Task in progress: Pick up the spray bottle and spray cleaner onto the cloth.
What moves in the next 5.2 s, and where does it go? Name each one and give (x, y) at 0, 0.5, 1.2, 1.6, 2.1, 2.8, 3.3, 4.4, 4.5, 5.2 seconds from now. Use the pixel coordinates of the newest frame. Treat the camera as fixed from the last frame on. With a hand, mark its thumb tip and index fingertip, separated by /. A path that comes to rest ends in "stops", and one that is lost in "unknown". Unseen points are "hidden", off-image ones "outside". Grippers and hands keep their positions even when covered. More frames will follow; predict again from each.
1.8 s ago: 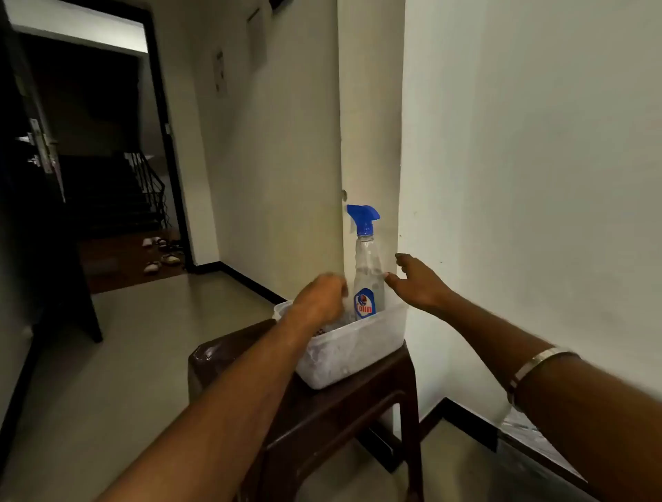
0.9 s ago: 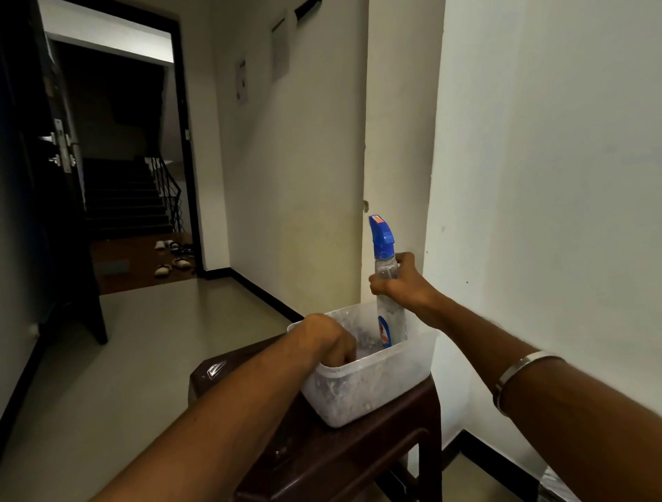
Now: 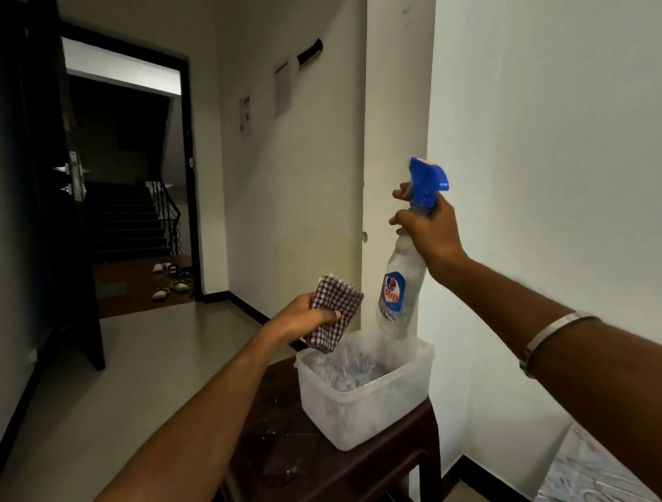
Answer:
clear spray bottle with blue trigger: (405, 265) (429, 399) (428, 427) (442, 428) (436, 449) (443, 481) (460, 475) (395, 273) (385, 292) (394, 327)
checkered cloth: (332, 313) (353, 310) (362, 319) (359, 322) (356, 319) (360, 315) (357, 313) (331, 324) stops
left hand: (340, 313)/(338, 303) (338, 288)/(360, 297) (346, 300)/(369, 304) (342, 302)/(362, 305) (339, 300)/(361, 302) (342, 297)/(364, 299) (338, 296)/(358, 295) (329, 311)/(329, 307) stops
right hand: (394, 217)/(403, 190) (385, 298)/(385, 309) (381, 324)/(388, 333) (393, 322)/(400, 332) (385, 346)/(391, 355) (385, 370)/(392, 374) (406, 367)/(413, 372) (373, 196)/(378, 207) (365, 221)/(370, 231) (375, 299)/(379, 290)

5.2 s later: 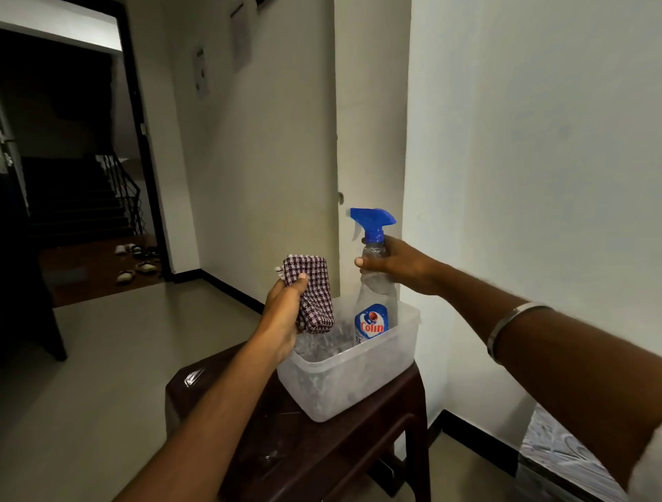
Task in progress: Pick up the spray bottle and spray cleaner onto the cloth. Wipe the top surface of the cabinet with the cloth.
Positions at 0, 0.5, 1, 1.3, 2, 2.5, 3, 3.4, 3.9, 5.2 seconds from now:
checkered cloth: (309, 293) (365, 280) (525, 305) outside outside outside outside outside outside outside
left hand: (303, 278)/(305, 274) (358, 265)/(363, 260) (506, 282)/(532, 291) outside outside outside outside outside outside outside
right hand: (355, 261)/(358, 252) (385, 268)/(387, 275) (526, 288)/(527, 281) outside outside outside outside outside outside outside

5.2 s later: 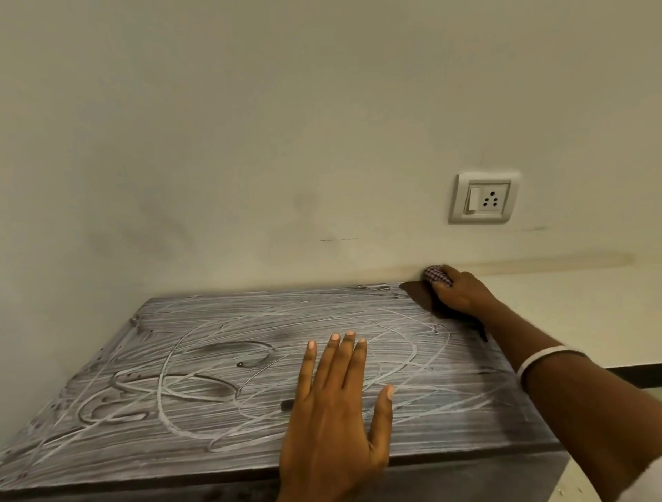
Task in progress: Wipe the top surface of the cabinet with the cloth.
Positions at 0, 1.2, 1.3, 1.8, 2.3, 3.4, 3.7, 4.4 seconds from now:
checkered cloth: (439, 276) (436, 292) (431, 291) (437, 294) (439, 301) (462, 325) (451, 337) (500, 355)
left hand: (390, 385)/(366, 348) (379, 384)/(359, 354) (380, 387)/(358, 352) (380, 386)/(360, 354) (380, 389)/(358, 354) (377, 392)/(356, 358) (377, 392)/(355, 358) (365, 402)/(348, 360)
right hand: (434, 282)/(443, 268) (429, 297)/(441, 278) (428, 296)/(433, 274) (433, 298)/(437, 281) (437, 306)/(439, 286) (459, 334)/(459, 307) (448, 348)/(446, 315) (498, 368)/(495, 331)

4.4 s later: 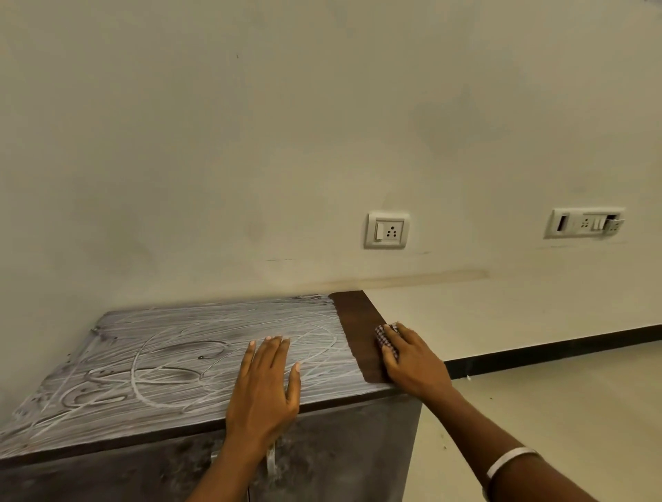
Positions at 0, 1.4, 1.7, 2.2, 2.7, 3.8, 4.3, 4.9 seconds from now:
checkered cloth: (387, 336) (337, 356) (355, 350) (333, 351) (317, 347) (345, 335) (347, 327) (345, 320)
left hand: (297, 369)/(286, 346) (259, 372)/(244, 352) stops
right hand: (384, 343)/(386, 322) (327, 370)/(332, 341) (343, 363)/(350, 335) (327, 361)/(331, 334) (309, 355)/(313, 329) (336, 343)/(340, 321) (341, 334)/(345, 313) (339, 327)/(343, 309)

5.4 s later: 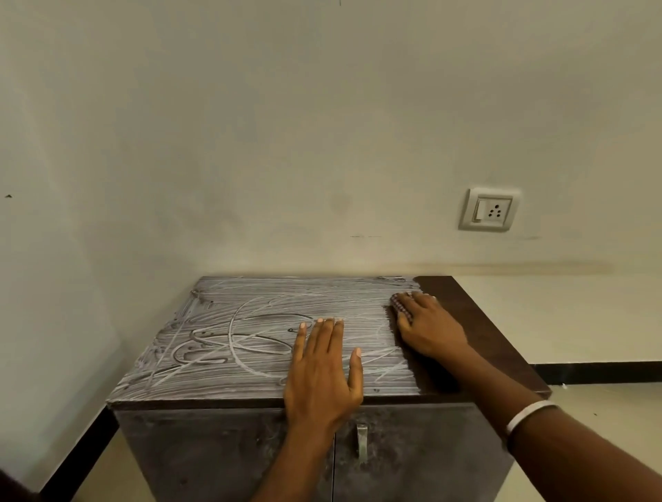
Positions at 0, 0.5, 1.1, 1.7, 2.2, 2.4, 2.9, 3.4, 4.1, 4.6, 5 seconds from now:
checkered cloth: (403, 305) (390, 301) (390, 293) (401, 287) (419, 282) (385, 280) (411, 276) (426, 276) (411, 274) (378, 275) (363, 275)
left hand: (356, 352)/(339, 327) (357, 351)/(340, 327) (359, 352)/(343, 328) (359, 353)/(343, 326) (355, 351)/(338, 312) (350, 352)/(336, 312) (349, 353)/(338, 312) (340, 358)/(334, 314) (303, 376)/(296, 333) stops
right hand: (400, 311)/(400, 291) (386, 308)/(387, 288) (386, 301)/(387, 283) (397, 292)/(399, 278) (414, 286)/(415, 274) (381, 287)/(382, 274) (408, 281)/(407, 272) (422, 278)/(423, 267) (407, 279)/(407, 264) (375, 278)/(375, 266) (358, 285)/(359, 273)

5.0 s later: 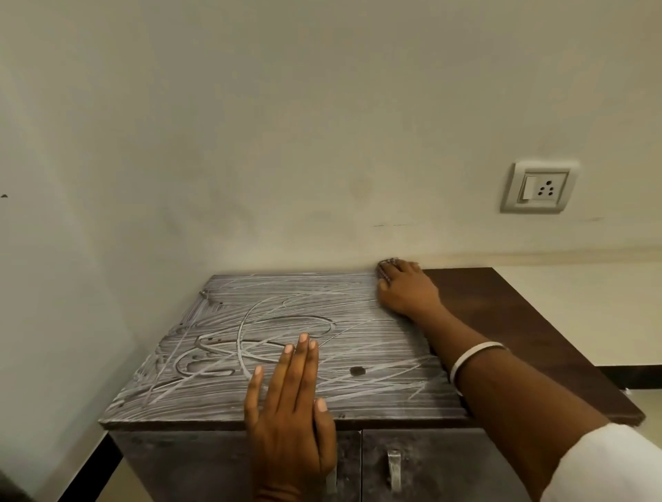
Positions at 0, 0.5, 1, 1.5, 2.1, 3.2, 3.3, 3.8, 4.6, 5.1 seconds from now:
checkered cloth: (387, 270) (423, 273) (414, 283) (381, 298) (392, 309) (446, 326) (426, 331) (478, 342) (516, 356) (377, 366)
left hand: (321, 393)/(313, 343) (321, 395)/(315, 344) (322, 397)/(314, 345) (322, 400)/(313, 347) (324, 400)/(313, 348) (324, 403)/(310, 349) (323, 402)/(311, 349) (322, 400)/(310, 348) (318, 401)/(308, 350) (276, 389)/(264, 347)
right hand: (382, 281)/(382, 268) (416, 282)/(420, 265) (407, 290)/(407, 272) (373, 310)/(374, 286) (379, 324)/(380, 296) (430, 342)/(433, 309) (410, 348)/(413, 313) (467, 361)/(466, 325) (502, 374)/(504, 335) (350, 389)/(364, 345)

